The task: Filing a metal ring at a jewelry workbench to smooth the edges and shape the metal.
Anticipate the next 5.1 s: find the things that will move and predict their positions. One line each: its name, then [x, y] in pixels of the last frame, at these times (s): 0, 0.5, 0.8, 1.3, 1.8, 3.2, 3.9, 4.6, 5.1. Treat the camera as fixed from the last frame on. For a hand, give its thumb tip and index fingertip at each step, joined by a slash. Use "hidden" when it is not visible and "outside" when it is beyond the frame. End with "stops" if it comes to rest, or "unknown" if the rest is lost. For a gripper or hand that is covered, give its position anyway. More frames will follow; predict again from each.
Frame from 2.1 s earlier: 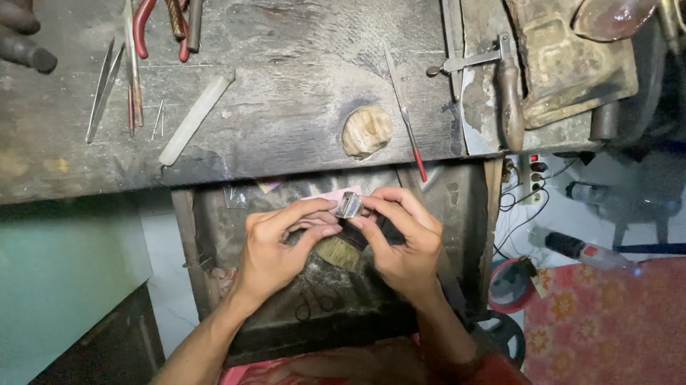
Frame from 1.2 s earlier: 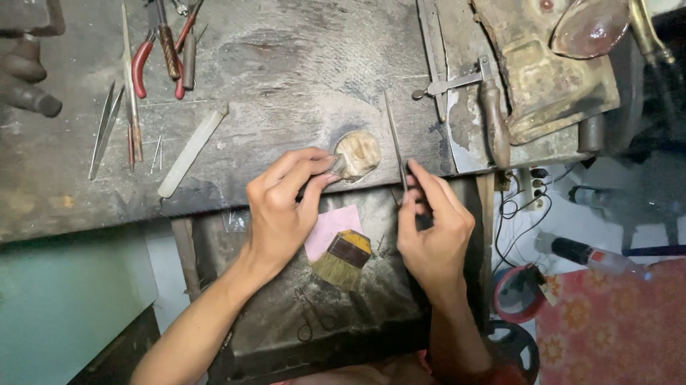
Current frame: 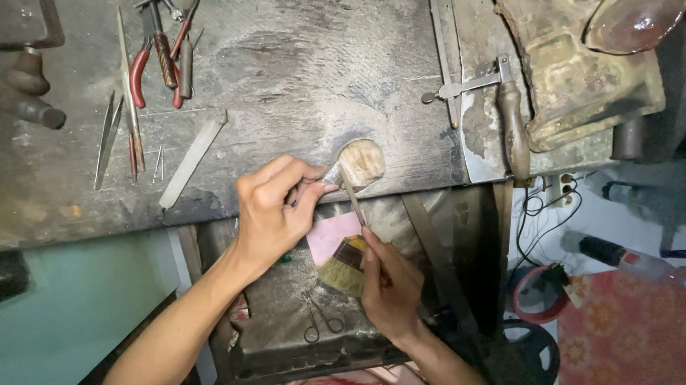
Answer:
red-handled needle file: [358, 212] [353, 213] [350, 203] [353, 215] [354, 216] [355, 215] [339, 179] [357, 213] [352, 199]
left hand: [331, 177]/[324, 174] [326, 174]/[323, 176] [335, 175]/[324, 180] [335, 175]/[325, 179] [334, 176]/[324, 181] [331, 174]/[324, 179] [329, 178]/[319, 182] [332, 176]/[320, 181] [329, 177]/[315, 189]
right hand: [369, 254]/[365, 233] [357, 251]/[352, 229] [356, 243]/[352, 221] [356, 249]/[351, 232] [359, 247]/[353, 233] [361, 246]/[353, 229] [353, 215]/[337, 197] [354, 220]/[340, 203] [361, 231]/[349, 217]

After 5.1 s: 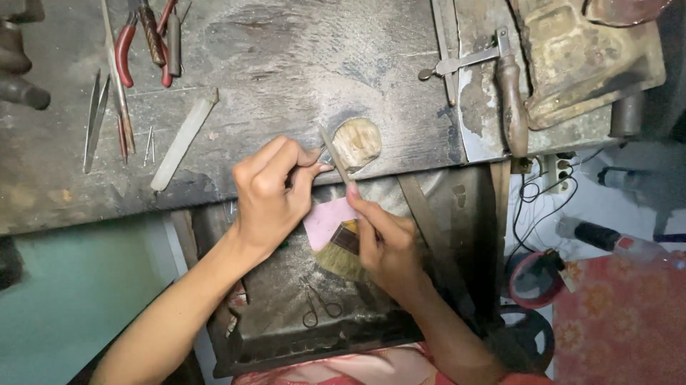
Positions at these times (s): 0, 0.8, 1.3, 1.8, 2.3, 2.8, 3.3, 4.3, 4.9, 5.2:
red-handled needle file: [347, 180] [359, 202] [359, 199] [355, 194] [347, 180] [336, 165] [333, 161] [320, 149] [355, 193] [318, 147]
right hand: [358, 212]/[345, 198] [371, 236]/[361, 216] [374, 230]/[359, 209] [367, 224]/[352, 204] [362, 214]/[347, 196] [352, 201]/[335, 186] [350, 197]/[329, 179] [343, 192]/[326, 175] [371, 223]/[356, 203] [341, 190]/[323, 173]

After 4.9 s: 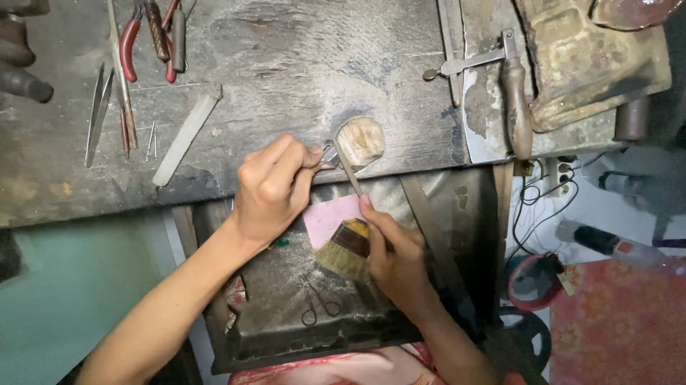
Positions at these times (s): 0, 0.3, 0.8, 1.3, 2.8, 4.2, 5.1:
red-handled needle file: [358, 191] [322, 144] [327, 152] [337, 164] [361, 196] stops
right hand: [373, 222]/[359, 201] [344, 187]/[327, 170] [345, 194]/[328, 176] [359, 208]/[346, 191] [362, 222]/[349, 203] [381, 236]/[368, 212] [377, 228]/[365, 208]

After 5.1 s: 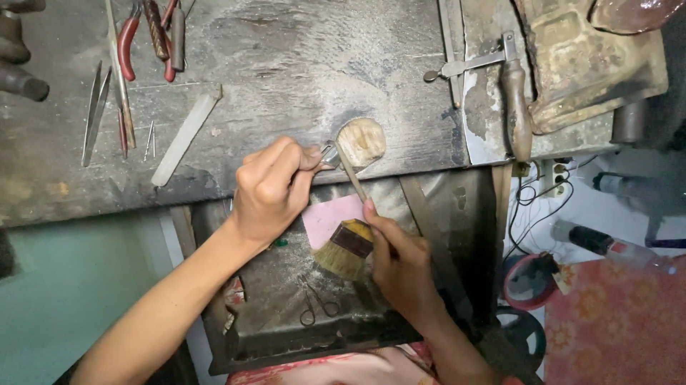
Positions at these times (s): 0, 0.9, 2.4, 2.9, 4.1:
red-handled needle file: [362, 197] [363, 196] [351, 190] [346, 170] [347, 184]
right hand: [374, 229]/[362, 208] [378, 230]/[363, 208] [359, 230]/[351, 202] [356, 211]/[340, 190] [352, 230]/[344, 198]

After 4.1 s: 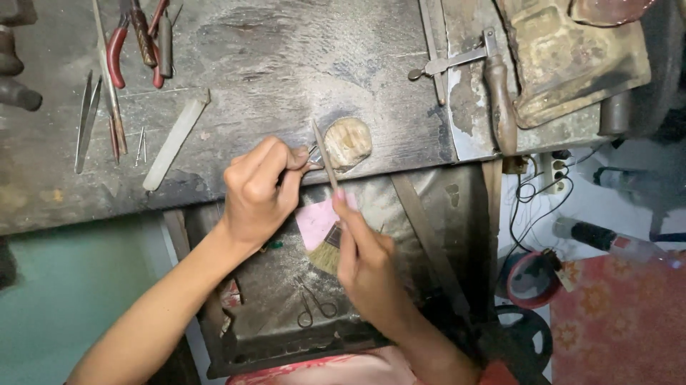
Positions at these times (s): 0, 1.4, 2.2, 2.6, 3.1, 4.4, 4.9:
red-handled needle file: [334, 183] [332, 183] [322, 140] [322, 146] [322, 140] [320, 144] [318, 139]
left hand: [294, 150]/[286, 176] [306, 154]/[292, 171] stops
right hand: [342, 228]/[332, 196] [342, 226]/[331, 202] [337, 184]/[322, 164] [338, 188]/[326, 169] [340, 185]/[327, 168] [337, 189]/[322, 171] [340, 209]/[326, 191]

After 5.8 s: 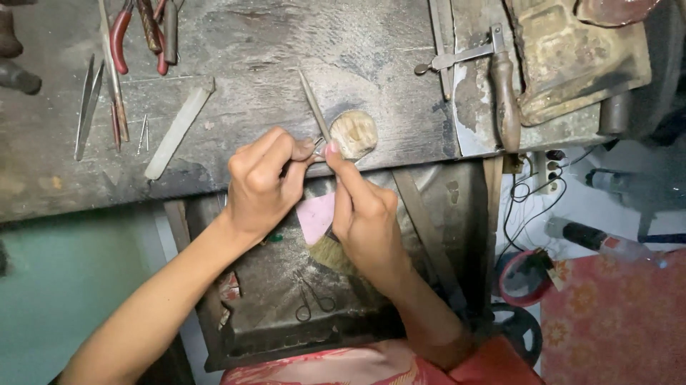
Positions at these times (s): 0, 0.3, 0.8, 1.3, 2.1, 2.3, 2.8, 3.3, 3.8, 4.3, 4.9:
red-handled needle file: [325, 132] [336, 183] [333, 161] [329, 139] [340, 190] [332, 143] [332, 167] [340, 185] [341, 192] [343, 195] [334, 168]
left hand: [299, 144]/[296, 163] [297, 141]/[294, 164] [311, 147]/[302, 162] [311, 147]/[300, 161] [300, 141]/[293, 166] [300, 144]/[297, 163] [311, 147]/[298, 161] stops
right hand: [342, 176]/[326, 150] [349, 223]/[335, 199] [348, 203]/[334, 182] [347, 181]/[331, 162] [352, 231]/[338, 206] [344, 189]/[334, 157] [342, 235]/[334, 212] [342, 227]/[337, 205] [345, 228]/[339, 208] [340, 218]/[335, 201] [336, 201]/[330, 186]

